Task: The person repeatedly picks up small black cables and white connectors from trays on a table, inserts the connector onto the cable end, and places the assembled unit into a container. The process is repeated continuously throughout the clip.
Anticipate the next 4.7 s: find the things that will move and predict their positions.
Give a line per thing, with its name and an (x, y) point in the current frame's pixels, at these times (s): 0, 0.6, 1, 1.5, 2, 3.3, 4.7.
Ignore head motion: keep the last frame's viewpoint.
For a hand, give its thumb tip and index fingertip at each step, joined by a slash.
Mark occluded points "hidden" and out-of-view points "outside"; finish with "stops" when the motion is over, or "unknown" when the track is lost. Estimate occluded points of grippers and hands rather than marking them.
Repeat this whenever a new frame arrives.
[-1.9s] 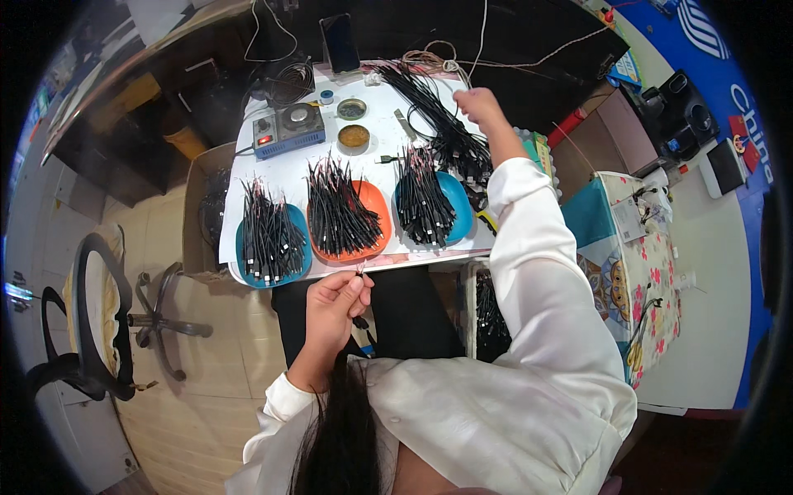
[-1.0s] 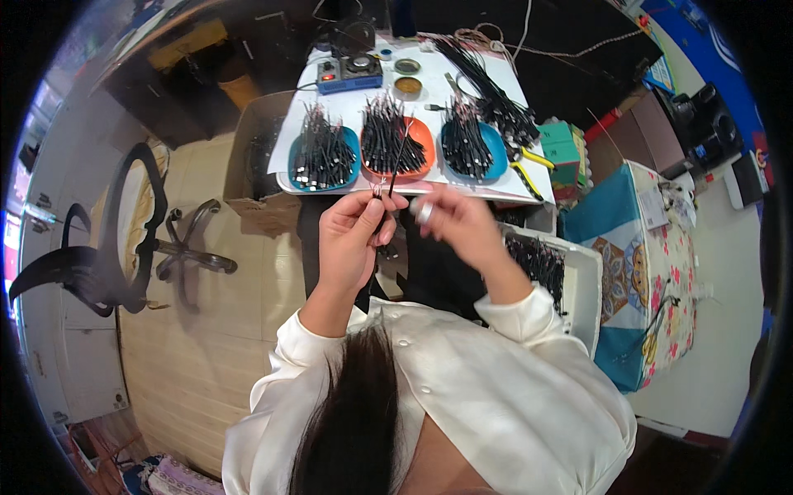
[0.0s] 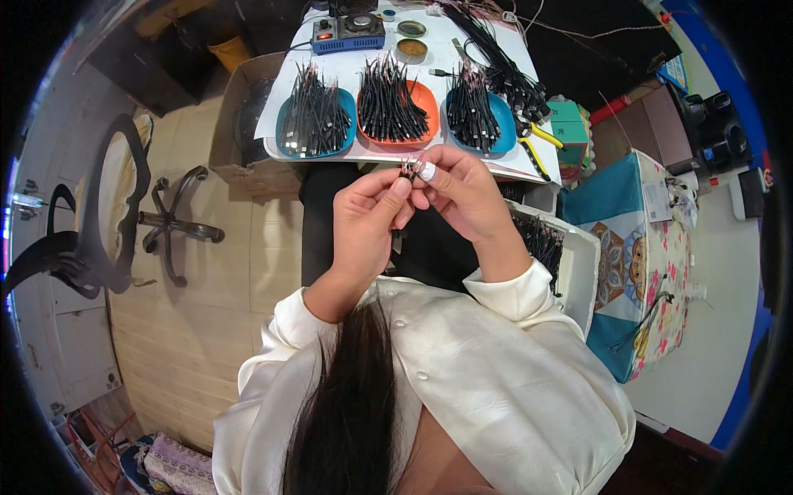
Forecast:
bunch of short black cables: (401, 198) (420, 200) (417, 200) (411, 198) (413, 212) (356, 225) (394, 243)
long black USB cable: (400, 229) (394, 248) (391, 245) (387, 241) (383, 254) hidden (382, 262)
left hand: (403, 180)/(418, 173) (419, 202)/(432, 202) (415, 204)/(427, 202) (411, 200)/(419, 200) (415, 216)/(418, 222) (407, 240)/(417, 222) (403, 238)/(411, 233)
right hand: (429, 169)/(418, 163) (435, 183)/(423, 181) (426, 184)/(420, 183) (429, 169)/(424, 175) (419, 199)/(425, 213) (431, 220)/(431, 222) (431, 235)/(429, 224)

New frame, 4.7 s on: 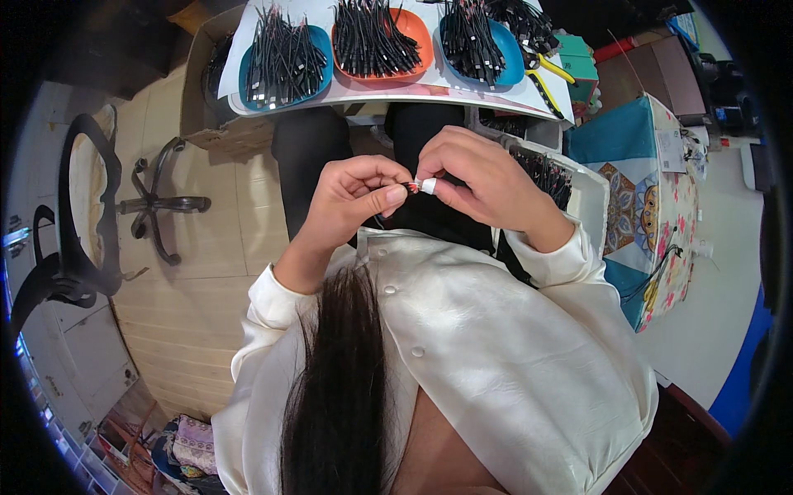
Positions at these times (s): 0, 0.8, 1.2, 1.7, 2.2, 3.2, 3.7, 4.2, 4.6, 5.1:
bunch of short black cables: (390, 198) (387, 222) (409, 204) (409, 206) (393, 228) (401, 192) (388, 63) outside outside outside
long black USB cable: (378, 223) (388, 240) (389, 241) (390, 242) (391, 243) (354, 235) (325, 228) (309, 24) (299, 31) (298, 30)
left hand: (400, 192)/(410, 184) (382, 201)/(400, 194) (407, 209)/(412, 199) (408, 213)/(415, 205) (396, 212)/(414, 211) (397, 197)/(406, 185) (386, 68)/(390, 50) outside outside outside
right hand: (434, 185)/(431, 174) (417, 198)/(416, 189) (430, 200)/(425, 201) (437, 214)/(434, 202) (429, 222)/(423, 205) (422, 202)/(420, 181) (437, 162)/(433, 152) (410, 178)/(411, 168) stops

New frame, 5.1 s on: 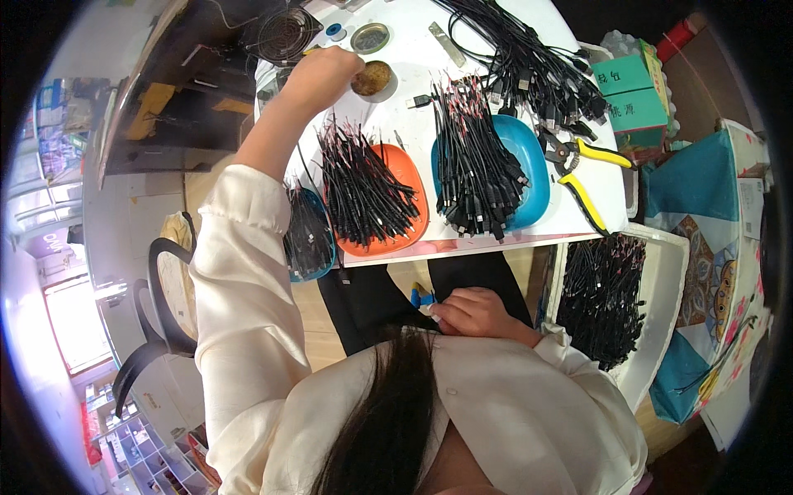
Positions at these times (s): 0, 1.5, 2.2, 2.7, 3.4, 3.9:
bunch of short black cables: (349, 74) (270, 95) (680, 444) hidden hidden hidden
long black USB cable: (306, 171) (329, 225) (649, 445) hidden hidden hidden
left hand: (344, 74)/(351, 67) (271, 92)/(271, 82) (536, 428)/(575, 384) (454, 327)/(465, 313) (314, 187)/(308, 195) (270, 206)/(268, 206)
right hand: (439, 317)/(437, 308) (440, 311)/(436, 304) (651, 453)/(645, 430) (617, 290)/(612, 297) (365, 197)/(382, 191) (366, 185)/(384, 182)

